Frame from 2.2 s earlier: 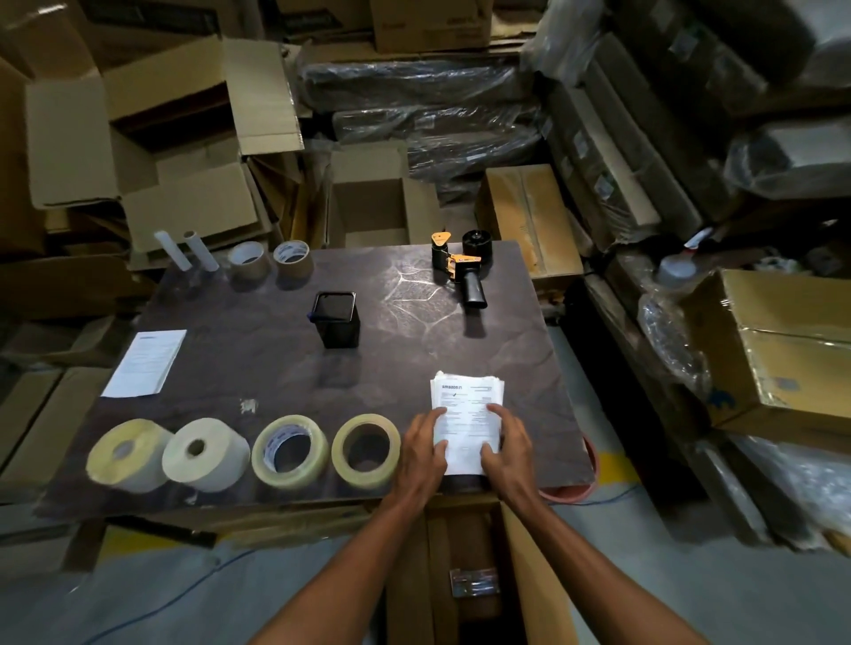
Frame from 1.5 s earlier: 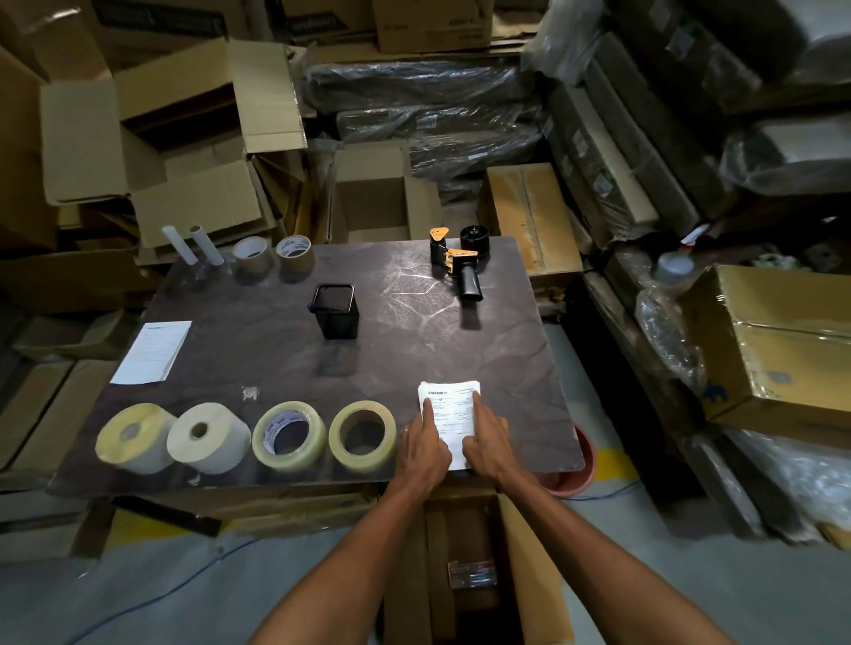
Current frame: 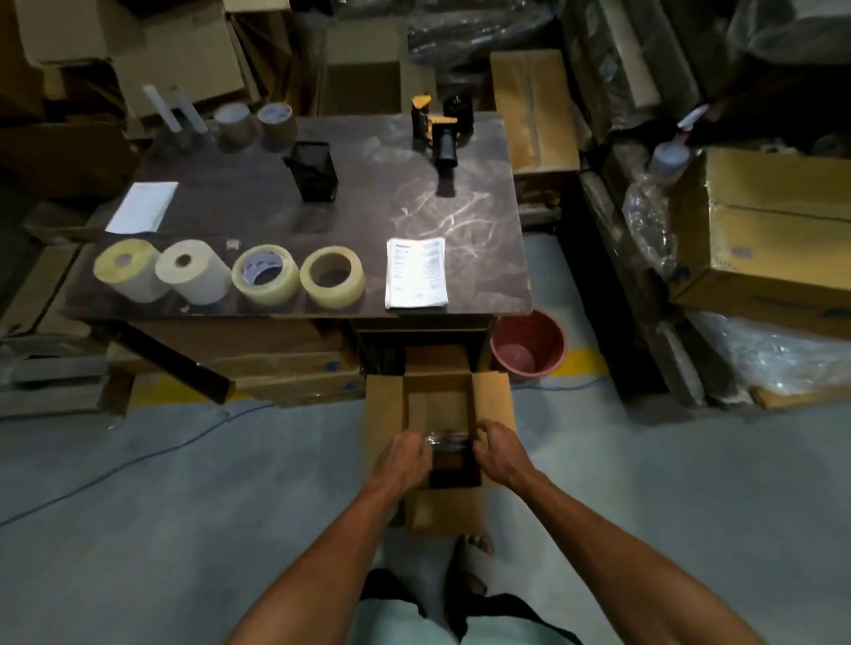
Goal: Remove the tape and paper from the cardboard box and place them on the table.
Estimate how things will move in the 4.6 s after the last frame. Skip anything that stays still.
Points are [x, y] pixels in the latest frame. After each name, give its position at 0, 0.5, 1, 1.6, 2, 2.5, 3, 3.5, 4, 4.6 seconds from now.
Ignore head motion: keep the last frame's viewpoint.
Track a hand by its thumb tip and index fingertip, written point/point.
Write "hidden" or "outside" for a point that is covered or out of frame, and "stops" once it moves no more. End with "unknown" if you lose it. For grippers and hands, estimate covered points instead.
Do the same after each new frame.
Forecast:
colorful plastic packet: [448, 440] [448, 440] [440, 444] [438, 439] [438, 439] [437, 437] [437, 426] [467, 437] [491, 362] [486, 276]
left hand: [429, 445]/[430, 439] [435, 471]/[435, 463] [444, 465]/[438, 458] [436, 451]/[436, 451] [431, 452]/[433, 449] [431, 447]/[435, 445] [429, 445]/[433, 431] [453, 467]/[457, 448] [472, 374]/[479, 362] [458, 279]/[472, 256]
right hand: [476, 443]/[477, 430] [452, 465]/[457, 457] [447, 449]/[450, 437] [445, 454]/[447, 436] [450, 452]/[449, 435] [447, 453]/[446, 442] [443, 436]/[440, 433] [479, 454]/[473, 445] [504, 375]/[496, 365] [493, 281]/[482, 270]

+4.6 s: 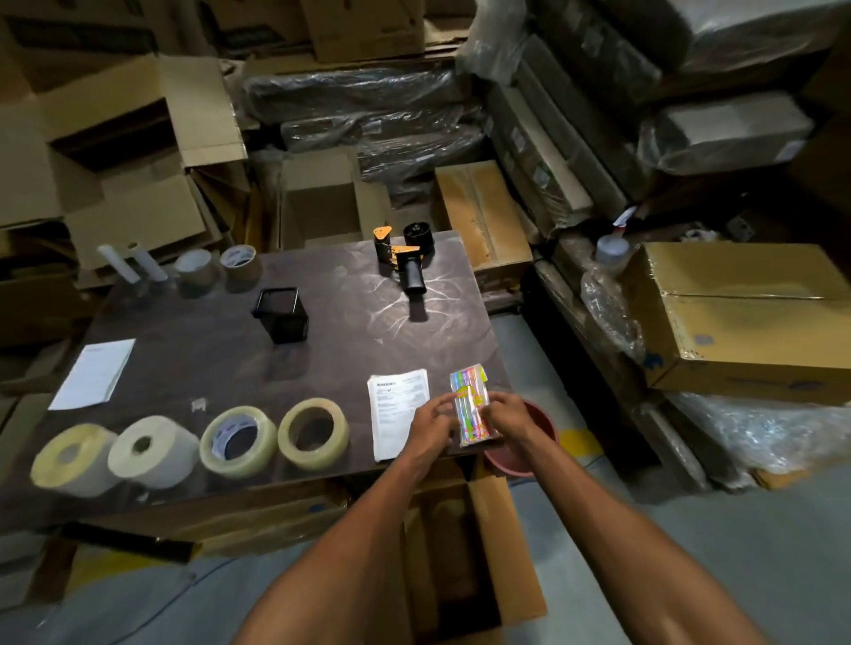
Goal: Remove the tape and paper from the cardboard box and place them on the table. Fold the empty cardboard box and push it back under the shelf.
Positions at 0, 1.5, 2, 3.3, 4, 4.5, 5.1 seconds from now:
brown cardboard box with flaps: [459, 556] [459, 556] [459, 556] [455, 598] [452, 586] [453, 589] [452, 599]
left hand: [450, 428]/[460, 399] [455, 635]/[463, 622] outside outside outside outside [429, 552]/[408, 518]
right hand: [484, 419]/[472, 408] [520, 616]/[507, 613] outside outside outside outside [460, 534]/[466, 507]

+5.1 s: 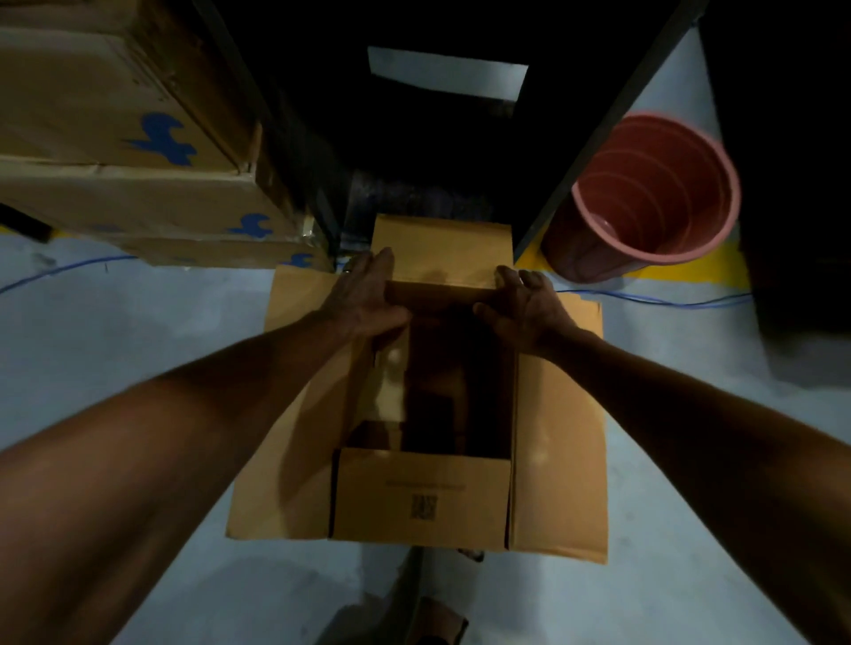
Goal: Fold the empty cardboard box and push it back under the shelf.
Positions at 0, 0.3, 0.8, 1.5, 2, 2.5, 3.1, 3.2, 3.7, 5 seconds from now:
brown cardboard box with flaps: [428, 406] [428, 408] [428, 410] [431, 412] [426, 417] [455, 424] [449, 428] [434, 429] [425, 417] [439, 281]
left hand: [410, 319]/[386, 256] [414, 310]/[384, 264] [369, 328]/[387, 285] [343, 405]/[323, 336] [293, 451]/[258, 374] [432, 511]/[416, 422] [410, 526]/[409, 450] [404, 527]/[403, 451] [396, 519]/[398, 451] [417, 376]/[400, 273]
right hand: [479, 309]/[504, 272] [465, 318]/[498, 269] [504, 348]/[509, 293] [475, 421]/[491, 350] [501, 470]/[526, 409] [545, 487]/[587, 447] [543, 521]/[577, 458] [490, 545]/[532, 468] [422, 540]/[425, 476] [455, 385]/[486, 302]

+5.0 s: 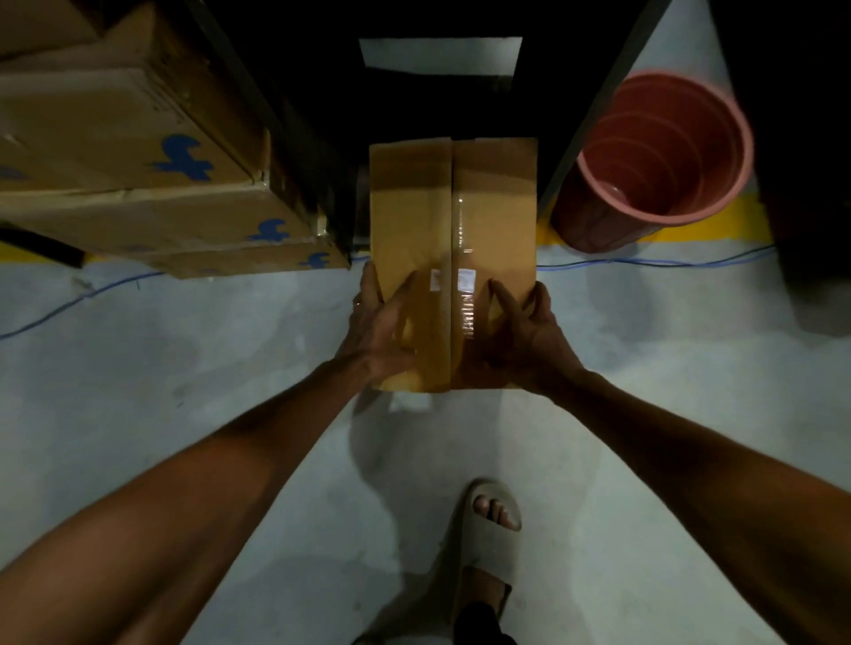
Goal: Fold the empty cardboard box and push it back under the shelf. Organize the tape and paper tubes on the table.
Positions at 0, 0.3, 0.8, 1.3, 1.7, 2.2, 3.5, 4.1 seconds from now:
brown cardboard box with flaps: [453, 266] [455, 268] [450, 210] [441, 168] [439, 166] [441, 153] hidden hidden
left hand: [441, 359]/[415, 262] [431, 412]/[423, 312] [410, 327]/[418, 260] [411, 313]/[408, 239] [414, 294]/[409, 215] [420, 254]/[415, 180] unknown
right hand: [478, 364]/[500, 281] [480, 404]/[494, 309] [500, 311]/[485, 281] [483, 312]/[472, 247] [477, 300]/[470, 215] [476, 280]/[469, 174] unknown

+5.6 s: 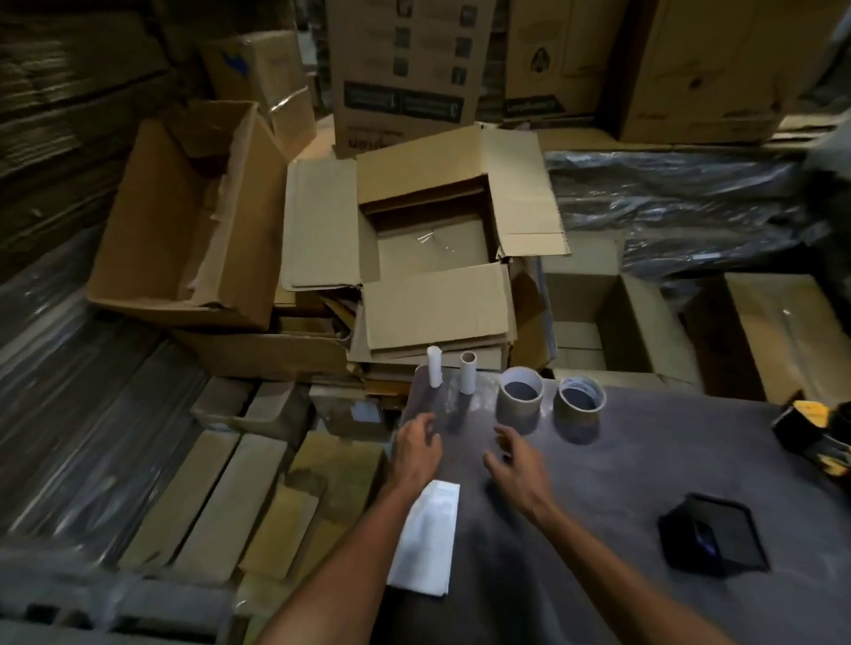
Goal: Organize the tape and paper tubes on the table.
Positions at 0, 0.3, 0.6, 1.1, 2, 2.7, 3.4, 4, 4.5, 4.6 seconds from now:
small white paper tube: [435, 367] [435, 367] [435, 367] [455, 394] [549, 612] [552, 629] stops
small white paper tube: [468, 372] [468, 372] [468, 372] [477, 396] [576, 610] [583, 628] stops
thin brown tape roll: [520, 394] [520, 394] [520, 394] [520, 394] [520, 394] [520, 394] [523, 389] [523, 391] [525, 435] [529, 455]
thin brown tape roll: [580, 403] [580, 403] [580, 403] [580, 403] [580, 403] [580, 403] [580, 397] [573, 396] [578, 432] [578, 450]
left hand: [438, 438]/[437, 420] [437, 409]/[419, 383] [442, 380]/[416, 351] [458, 409]/[454, 400] [568, 637]/[534, 625] [504, 591]/[524, 549] [539, 418]/[522, 370] [543, 403]/[525, 360] [548, 459]/[526, 408] [550, 480]/[528, 424]
right hand: [481, 456]/[493, 428] [462, 413]/[480, 387] [451, 395]/[478, 367] [475, 412]/[475, 406] [574, 633]/[578, 627] [610, 614]/[593, 577] [573, 409]/[593, 383] [560, 404]/[574, 371] [567, 443]/[574, 416] [571, 463]/[576, 435]

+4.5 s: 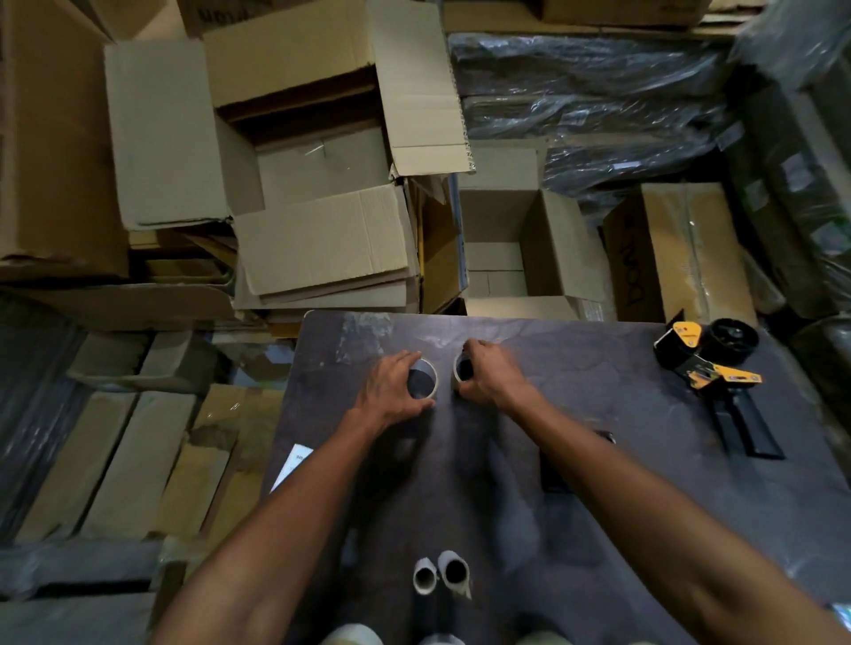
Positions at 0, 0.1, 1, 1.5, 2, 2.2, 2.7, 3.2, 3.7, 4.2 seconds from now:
thin brown tape roll: [418, 380] [421, 400] [425, 497] [421, 507] stops
thin brown tape roll: [472, 371] [470, 390] [476, 504] [483, 513] stops
yellow label roll: [352, 636] [352, 636] [352, 636] [352, 636] [352, 636] [356, 644] [360, 629] outside [263, 513] [315, 370]
white label roll: [441, 640] [441, 640] [441, 640] [441, 640] [441, 640] outside [440, 631] outside [363, 542] [412, 376]
left hand: [434, 407]/[416, 354] [435, 428]/[417, 371] [425, 551]/[421, 475] [389, 563]/[402, 504] outside/[363, 610] outside outside outside [253, 616]/[253, 501] [309, 403]/[309, 334]
right hand: [456, 387]/[465, 358] [457, 408]/[466, 378] [464, 550]/[468, 492] [490, 577]/[496, 507] outside/[480, 644] outside outside outside outside/[300, 570] [357, 418]/[372, 341]

